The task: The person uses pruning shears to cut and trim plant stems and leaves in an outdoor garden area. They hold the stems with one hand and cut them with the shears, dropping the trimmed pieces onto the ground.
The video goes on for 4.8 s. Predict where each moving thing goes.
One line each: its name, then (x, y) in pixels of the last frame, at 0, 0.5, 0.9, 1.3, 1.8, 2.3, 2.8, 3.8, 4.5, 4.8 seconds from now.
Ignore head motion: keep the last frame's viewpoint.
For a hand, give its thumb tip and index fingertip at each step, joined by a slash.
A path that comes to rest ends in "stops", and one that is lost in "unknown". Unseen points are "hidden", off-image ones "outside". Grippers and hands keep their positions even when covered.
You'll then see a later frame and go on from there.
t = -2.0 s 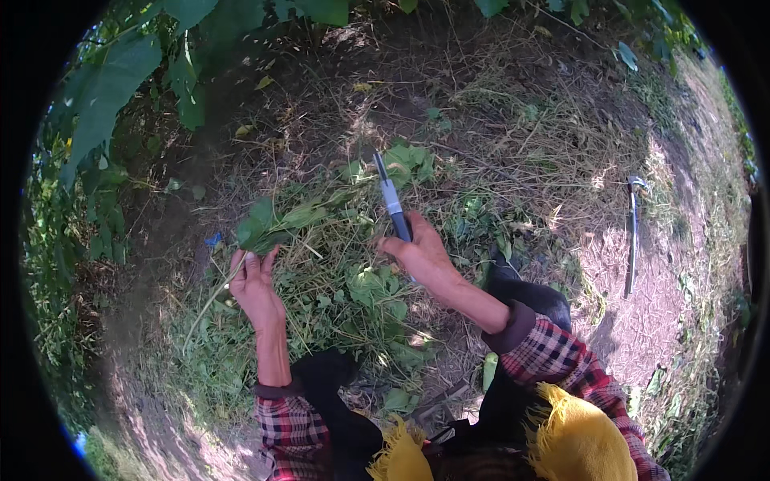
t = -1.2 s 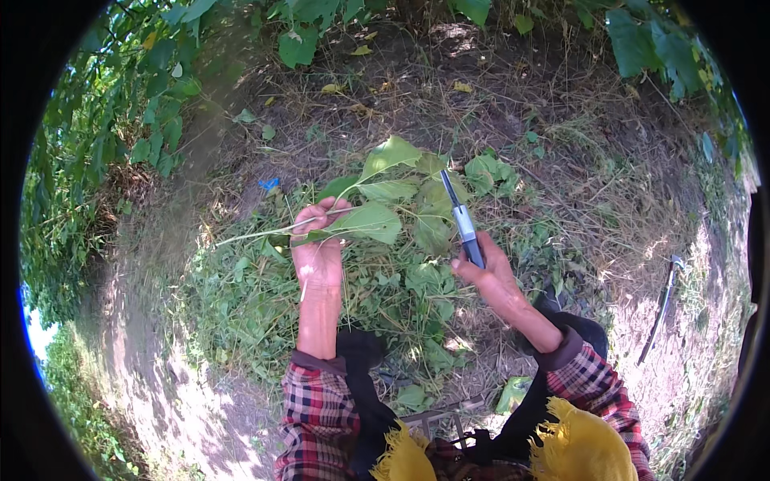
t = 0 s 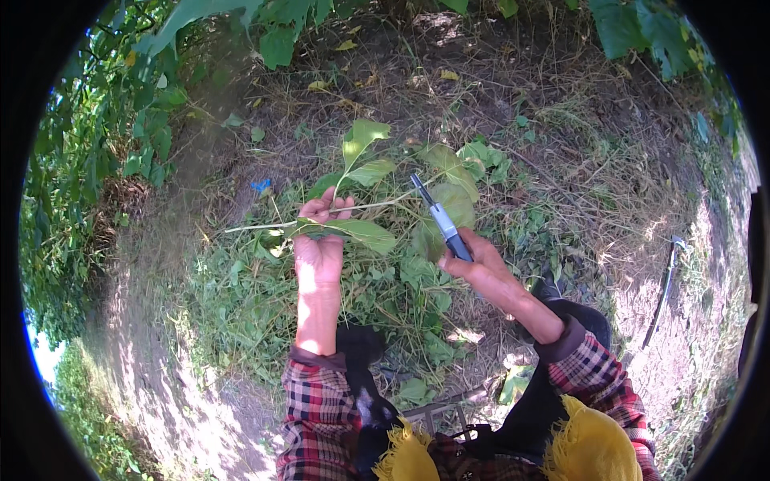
grey pruning shears: (444, 222) (467, 207) (469, 205) (467, 204) (449, 218) (451, 217) (495, 188) (483, 191) (485, 194) (465, 205)
leafy green plant stem: (345, 209) (357, 197) (356, 200) (344, 192) (357, 195) (364, 197) (395, 197) (403, 209) (384, 202) (373, 200)
left hand: (326, 210)/(321, 204) (326, 205)/(333, 198) (321, 205)/(326, 200) (314, 209)/(316, 203) (333, 207)/(336, 201) (339, 207)/(344, 200) (372, 215)/(376, 187) (381, 226)/(382, 214) (362, 222)/(368, 214) (354, 219)/(360, 213)
right hand: (444, 263)/(449, 249) (457, 245)/(464, 240) (461, 242)/(467, 234) (457, 242)/(465, 234) (447, 256)/(450, 249) (448, 253)/(453, 249) (485, 215)/(482, 213) (475, 227)/(479, 221) (478, 231)/(478, 219) (464, 245)/(471, 231)

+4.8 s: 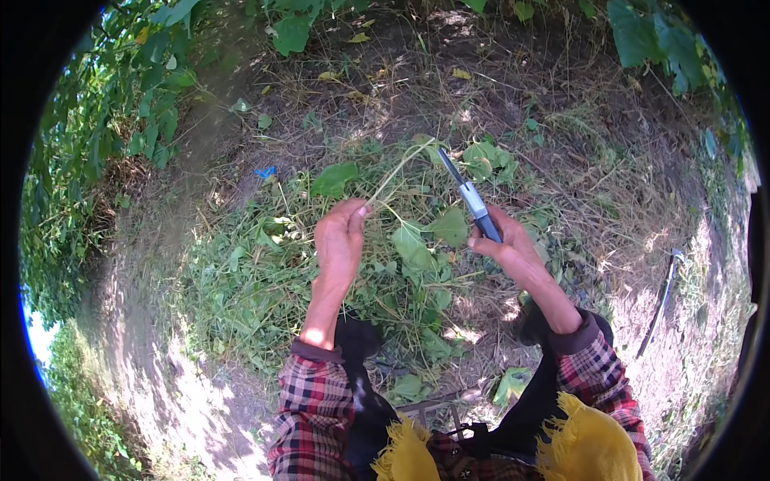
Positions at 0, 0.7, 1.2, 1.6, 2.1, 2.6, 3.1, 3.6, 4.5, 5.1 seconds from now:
grey pruning shears: (473, 202) (454, 216) (471, 207) (476, 205) (442, 234) (448, 226) (466, 213) (512, 188) (467, 205) (467, 211)
leafy green plant stem: (380, 192) (418, 206) (421, 202) (400, 203) (398, 189) (435, 202) (440, 197) hidden hidden hidden
bunch of thin grass stalks: hidden hidden hidden hidden hidden hidden hidden hidden (327, 234) (359, 234)
left hand: (360, 210)/(366, 204) (392, 221)/(400, 212) (382, 219)/(389, 209) (378, 221)/(385, 211) (385, 210)/(390, 203) (414, 221)/(420, 212) (409, 221)/(417, 217) (427, 237)/(425, 203) (306, 258)/(305, 246) (329, 285)/(326, 264)
right hand: (470, 243)/(477, 228) (458, 256)/(461, 238) (471, 244)/(474, 235) (473, 243)/(479, 236) (452, 275)/(455, 259) (451, 264)/(458, 254) (466, 249)/(468, 240) (501, 213)/(503, 209) (463, 232)/(465, 225) (462, 237)/(467, 232)

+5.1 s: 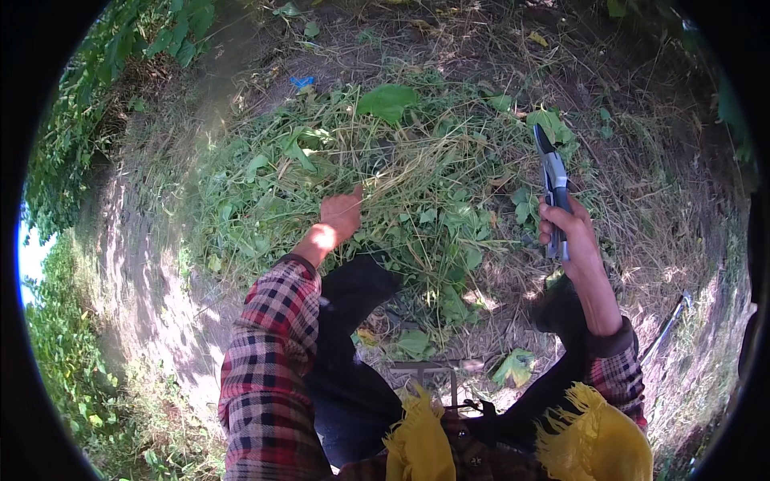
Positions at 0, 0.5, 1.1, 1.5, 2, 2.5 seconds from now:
grey pruning shears: (555, 180) (558, 180) (609, 173) (618, 173) (616, 168) (511, 201)
bunch of thin grass stalks: (407, 166) (456, 162) (536, 203) (539, 191) (480, 112) (483, 111)
left hand: (358, 216)/(360, 191) (416, 182)/(429, 161) (511, 222)/(509, 205) (511, 195)/(507, 202) (454, 129)/(463, 142) (460, 135)/(465, 135)
right hand: (543, 206)/(546, 202) (545, 210)/(545, 200) (593, 180)/(588, 179) (599, 182)/(593, 179) (597, 194)/(594, 176) (513, 250)/(519, 217)

